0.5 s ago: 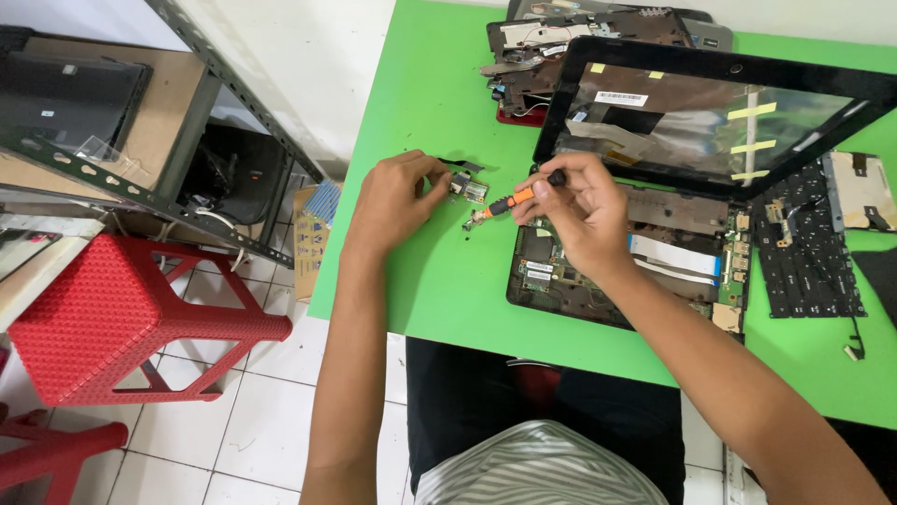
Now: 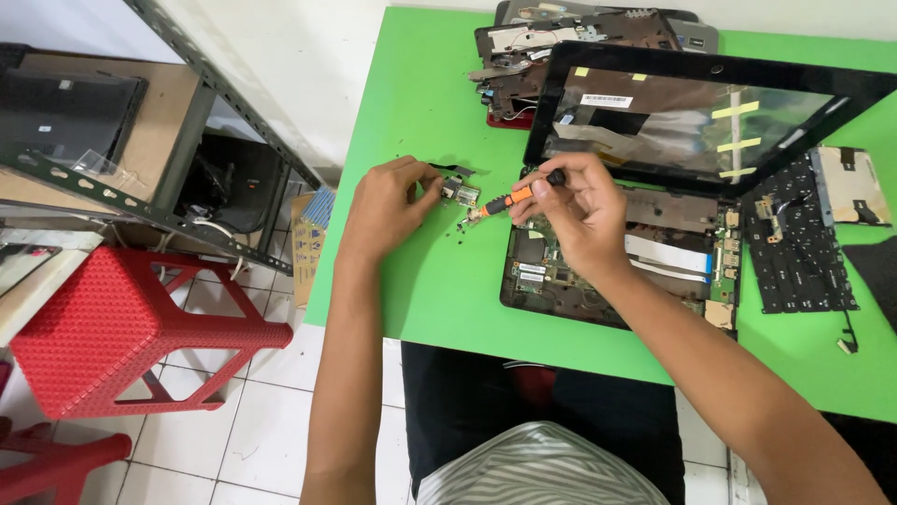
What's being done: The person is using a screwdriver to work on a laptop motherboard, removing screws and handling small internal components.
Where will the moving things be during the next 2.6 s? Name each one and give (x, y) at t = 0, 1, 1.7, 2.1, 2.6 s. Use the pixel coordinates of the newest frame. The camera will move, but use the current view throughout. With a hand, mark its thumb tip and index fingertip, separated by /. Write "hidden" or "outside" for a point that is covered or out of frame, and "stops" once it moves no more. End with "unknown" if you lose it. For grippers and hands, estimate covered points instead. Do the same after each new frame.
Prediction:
orange and black screwdriver: (514, 196) (546, 167) (545, 164) (554, 160) (568, 152)
left hand: (439, 186)/(438, 187) (474, 212)/(478, 197) (476, 206)/(477, 198) (484, 217)/(486, 199) (510, 225)/(513, 204)
right hand: (542, 184)/(543, 168) (592, 153)/(593, 140) (589, 151)/(589, 140) (598, 146)/(600, 137) (614, 137)/(617, 128)

